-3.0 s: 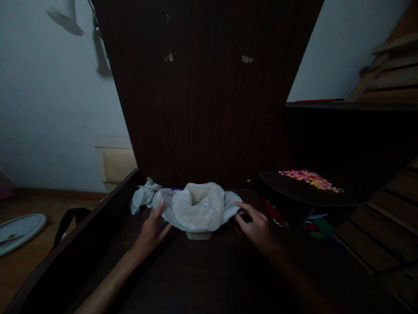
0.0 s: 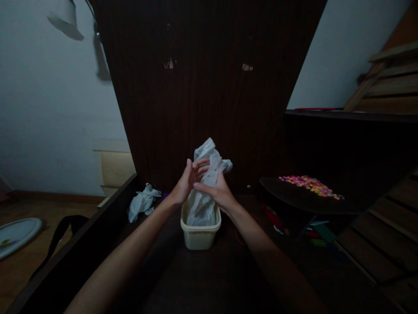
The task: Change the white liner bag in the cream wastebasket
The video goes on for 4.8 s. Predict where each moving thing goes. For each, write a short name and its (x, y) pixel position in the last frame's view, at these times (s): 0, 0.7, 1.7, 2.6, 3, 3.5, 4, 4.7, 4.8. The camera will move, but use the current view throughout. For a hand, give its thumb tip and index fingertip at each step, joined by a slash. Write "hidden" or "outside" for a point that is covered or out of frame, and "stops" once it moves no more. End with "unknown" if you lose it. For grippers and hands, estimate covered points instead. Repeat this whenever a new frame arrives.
white liner bag with paper trash: (205, 185) (206, 188) (213, 182) (210, 194) (206, 204) (211, 202) stops
left hand: (190, 158)/(211, 162) (206, 184)/(200, 172) (221, 196)/(212, 170) (213, 189)/(217, 187) (214, 192)/(218, 191) (208, 193)/(213, 191) (212, 190)/(214, 189) (216, 200)/(216, 197) (214, 198)/(215, 199)
right hand: (195, 185)/(204, 166) (213, 171)/(214, 171) (217, 158)/(215, 157) (217, 198)/(210, 166) (214, 193)/(202, 179) (221, 187)/(207, 182) (222, 200)/(205, 172) (222, 186)/(213, 188) (223, 186)/(214, 188)

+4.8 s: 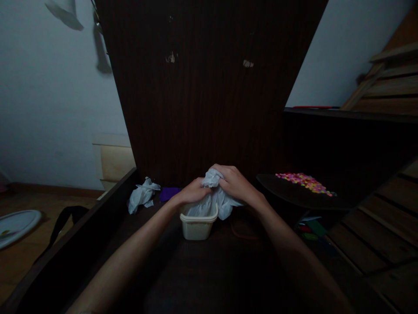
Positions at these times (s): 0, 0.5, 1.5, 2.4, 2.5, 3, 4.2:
left hand: (212, 191)/(213, 193) (214, 187)/(214, 192) (216, 194)/(213, 199) (222, 185)/(215, 198) (217, 183)/(210, 198) (219, 204)/(220, 171) (215, 186)/(217, 189)
right hand: (220, 180)/(212, 181) (226, 192)/(212, 172) (232, 186)/(225, 188) (229, 183)/(232, 187) (230, 182)/(233, 186) (227, 178)/(220, 180) (222, 187)/(222, 191)

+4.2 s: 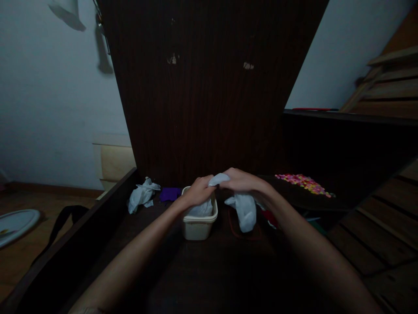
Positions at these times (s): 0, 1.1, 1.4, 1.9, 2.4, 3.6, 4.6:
white liner bag with paper trash: (213, 192) (215, 210) (214, 201) (211, 195) (206, 197) (206, 193) (200, 189)
left hand: (215, 186)/(217, 190) (235, 213)/(214, 201) (220, 209)/(220, 200) (215, 211)/(220, 201) (191, 197)/(189, 202) (198, 183)/(198, 189) (203, 182)/(198, 174)
right hand: (222, 187)/(221, 191) (207, 184)/(204, 195) (207, 184)/(207, 188) (213, 192)/(214, 181) (214, 202)/(210, 190) (211, 205)/(196, 193) (213, 202)/(205, 186)

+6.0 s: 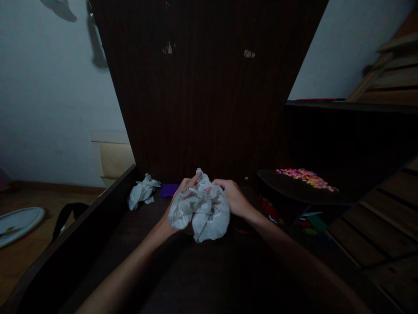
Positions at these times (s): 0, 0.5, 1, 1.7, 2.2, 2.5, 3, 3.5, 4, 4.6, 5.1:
white liner bag with paper trash: (201, 207) (193, 195) (200, 188) (205, 192) (207, 193) (207, 192) (207, 191) stops
right hand: (208, 190)/(209, 196) (212, 191)/(211, 202) (209, 201)/(204, 200) (210, 193)/(209, 181) (210, 192)/(214, 181) (211, 193)/(213, 181) (212, 190)/(213, 179) (207, 192)/(211, 183) (208, 191)/(211, 185) (210, 190)/(208, 186) (213, 189)/(217, 181)

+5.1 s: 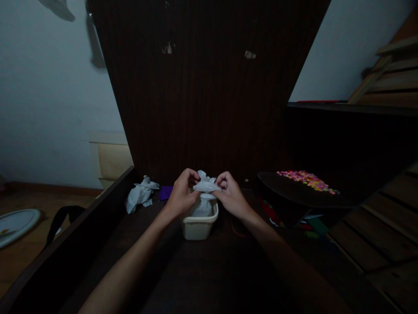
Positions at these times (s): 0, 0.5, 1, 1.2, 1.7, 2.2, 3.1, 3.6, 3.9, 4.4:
left hand: (199, 189)/(198, 180) (200, 189)/(201, 182) (200, 197)/(207, 188) (199, 198)/(206, 189) (197, 195)/(204, 191) (198, 196)/(207, 188) (203, 190)/(200, 179) (201, 192)/(201, 181) (202, 192)/(202, 180) (206, 189)/(204, 176)
right hand: (213, 192)/(217, 184) (212, 193)/(218, 185) (210, 190)/(215, 183) (210, 192)/(213, 185) (209, 192)/(215, 185) (210, 192)/(215, 182) (212, 187)/(213, 179) (211, 186)/(208, 181) (211, 187)/(209, 180) (207, 187)/(211, 182)

